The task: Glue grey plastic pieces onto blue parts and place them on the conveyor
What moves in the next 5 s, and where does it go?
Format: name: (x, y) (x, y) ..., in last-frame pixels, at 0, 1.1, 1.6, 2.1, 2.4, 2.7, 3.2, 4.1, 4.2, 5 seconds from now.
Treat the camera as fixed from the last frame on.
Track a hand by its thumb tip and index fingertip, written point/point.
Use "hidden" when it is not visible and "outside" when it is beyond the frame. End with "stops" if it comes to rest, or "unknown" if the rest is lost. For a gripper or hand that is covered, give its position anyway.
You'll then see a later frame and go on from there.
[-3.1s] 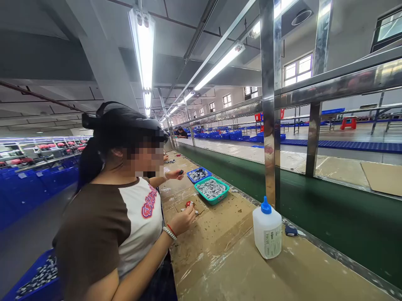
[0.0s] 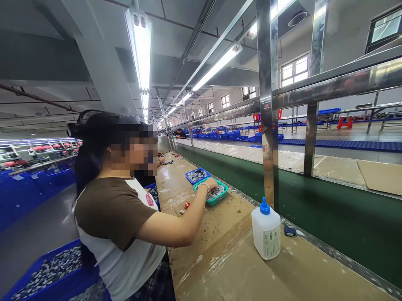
blue part with grey tip: hidden outside outside outside outside (401, 224) outside outside outside outside

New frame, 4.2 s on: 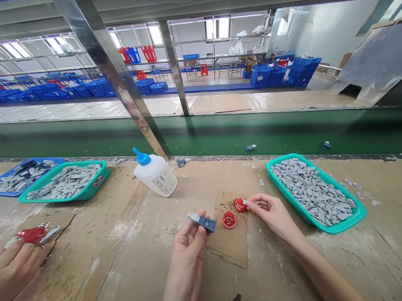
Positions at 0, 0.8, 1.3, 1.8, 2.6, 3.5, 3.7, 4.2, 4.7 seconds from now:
blue part with grey tip: (204, 222) (239, 224) (258, 213) (228, 147) (187, 150) (187, 150) (187, 150) (187, 150) hidden
blue part with grey tip: (251, 147) (251, 147) (251, 147) (251, 147) (228, 148) (221, 241) (226, 236) (244, 231) (254, 234)
small grey plastic piece: (245, 201) (244, 226) (248, 222) (207, 158) hidden hidden hidden hidden hidden
small grey plastic piece: hidden hidden hidden hidden hidden (245, 204) (248, 205) (248, 228) (253, 234)
left hand: (206, 224)/(203, 213) (238, 232)/(229, 217) (253, 229)/(244, 207) (210, 155)/(211, 148) (228, 150)/(225, 146) (225, 239)/(212, 233) (229, 234)/(218, 229) (247, 234)/(234, 227) (253, 240)/(244, 237)
right hand: (247, 203)/(247, 205) (246, 225)/(246, 227) (249, 222)/(252, 221) (295, 173)/(295, 174) (302, 176)/(289, 170) (249, 203)/(247, 206) (252, 205)/(250, 208) (252, 226)/(252, 229) (254, 231)/(254, 230)

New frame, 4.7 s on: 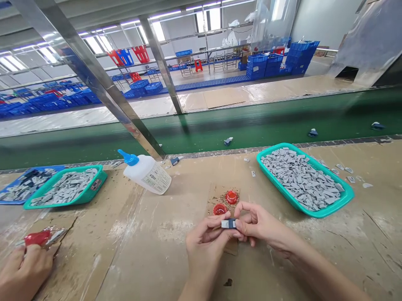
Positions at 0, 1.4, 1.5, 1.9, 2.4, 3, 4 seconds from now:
blue part with grey tip: (229, 224) (210, 138) (216, 133) (208, 138) stops
blue part with grey tip: (228, 140) hidden hidden hidden (204, 152) (198, 219) (228, 214)
small grey plastic piece: hidden hidden hidden hidden hidden (233, 196) (235, 213)
left hand: (236, 230)/(227, 228) (207, 145)/(207, 136) (214, 141)/(213, 133) (205, 140)/(201, 135) (202, 150)/(205, 146) (202, 217)/(194, 207) (230, 217)/(223, 208)
right hand: (234, 222)/(238, 220) (285, 165)/(282, 164) (279, 165)/(275, 163) (273, 163)/(274, 165) (275, 167)/(268, 170) (233, 194)/(236, 199) (236, 210)/(240, 217)

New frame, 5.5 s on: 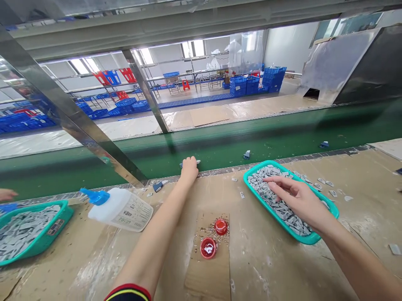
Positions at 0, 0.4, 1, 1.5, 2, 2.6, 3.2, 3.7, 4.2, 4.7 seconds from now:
blue part with grey tip: (197, 162) (191, 189) (171, 276) (190, 290) (221, 299) (232, 262) (214, 158) (194, 168) stops
blue part with grey tip: (247, 155) (247, 155) (247, 155) (247, 155) (247, 155) (247, 155) (247, 155) (183, 163) (162, 276) (168, 291)
small grey plastic piece: hidden (236, 223) (225, 230) (224, 251) (231, 264) (223, 234) hidden hidden hidden hidden
small grey plastic piece: hidden hidden hidden hidden hidden hidden hidden hidden (229, 225) (224, 232)
left hand: (202, 160)/(199, 156) (197, 189)/(198, 179) (193, 253)/(180, 250) (217, 260)/(204, 253) (229, 269)/(221, 261) (229, 242)/(224, 216) (216, 164)/(214, 157) (190, 163)/(187, 159) (189, 249)/(179, 238) (200, 266)/(190, 259)
right hand: (272, 185)/(265, 182) (240, 221)/(234, 221) (225, 231)/(228, 233) (226, 251)/(229, 254) (226, 265)/(234, 255) (253, 220)/(252, 219) (263, 194)/(261, 192) (265, 190)/(265, 193) (229, 224)/(229, 224) (225, 230)/(228, 235)

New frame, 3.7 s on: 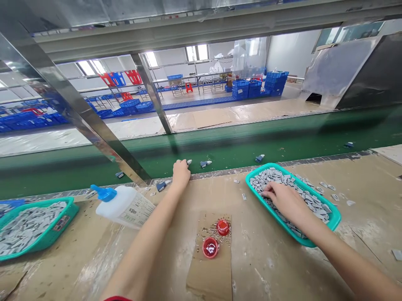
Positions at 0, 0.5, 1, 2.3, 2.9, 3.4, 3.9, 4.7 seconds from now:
blue part with grey tip: (188, 162) (179, 253) (180, 276) (212, 212) (210, 163) (188, 168) stops
blue part with grey tip: (259, 158) (259, 158) (259, 158) (259, 158) (229, 170) (205, 179) (165, 294) (199, 278)
small grey plastic piece: hidden (231, 224) (227, 230) (209, 211) hidden hidden hidden hidden
small grey plastic piece: hidden hidden hidden hidden hidden hidden (241, 222) (229, 236)
left hand: (193, 163)/(190, 159) (193, 244)/(183, 234) (203, 262)/(194, 255) (213, 214)/(214, 201) (208, 161)/(206, 156) (203, 182)/(203, 175) (176, 286)/(167, 267) (216, 269)/(204, 266)
right hand: (267, 191)/(267, 194) (232, 223)/(232, 223) (227, 229)/(230, 233) (268, 197)/(264, 196) (265, 187)/(265, 188) (268, 182)/(269, 191) (244, 222)/(242, 223) (231, 235)/(233, 236)

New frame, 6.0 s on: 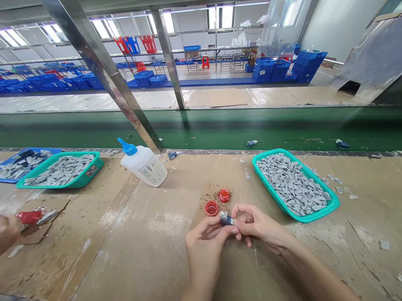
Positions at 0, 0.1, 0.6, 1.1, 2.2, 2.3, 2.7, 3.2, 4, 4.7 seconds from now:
blue part with grey tip: (227, 219) (228, 217) (209, 162) (182, 132) stops
blue part with grey tip: (252, 143) (252, 143) (252, 143) (252, 143) (171, 200) (172, 205) (185, 208) (211, 212) (227, 196) hidden
small grey plastic piece: (233, 222) (233, 219) (207, 168) hidden hidden hidden hidden hidden hidden hidden
small grey plastic piece: hidden hidden hidden hidden (230, 191) (228, 192) (225, 192) (222, 211) (227, 203) hidden
left hand: (234, 226)/(227, 219) (235, 226)/(229, 220) (210, 169)/(210, 157) (227, 137)/(226, 132) (174, 207)/(171, 199) (182, 211)/(174, 206) (194, 213)/(185, 207) (219, 218)/(207, 211) (228, 204)/(230, 188) (235, 139)/(234, 131)
right hand: (231, 220)/(233, 221) (233, 219)/(235, 220) (289, 174)/(285, 171) (279, 173)/(278, 176) (229, 190)/(230, 194) (227, 191)/(230, 194) (225, 191)/(228, 196) (222, 208)/(227, 215) (242, 195)/(238, 196) (285, 182)/(279, 185)

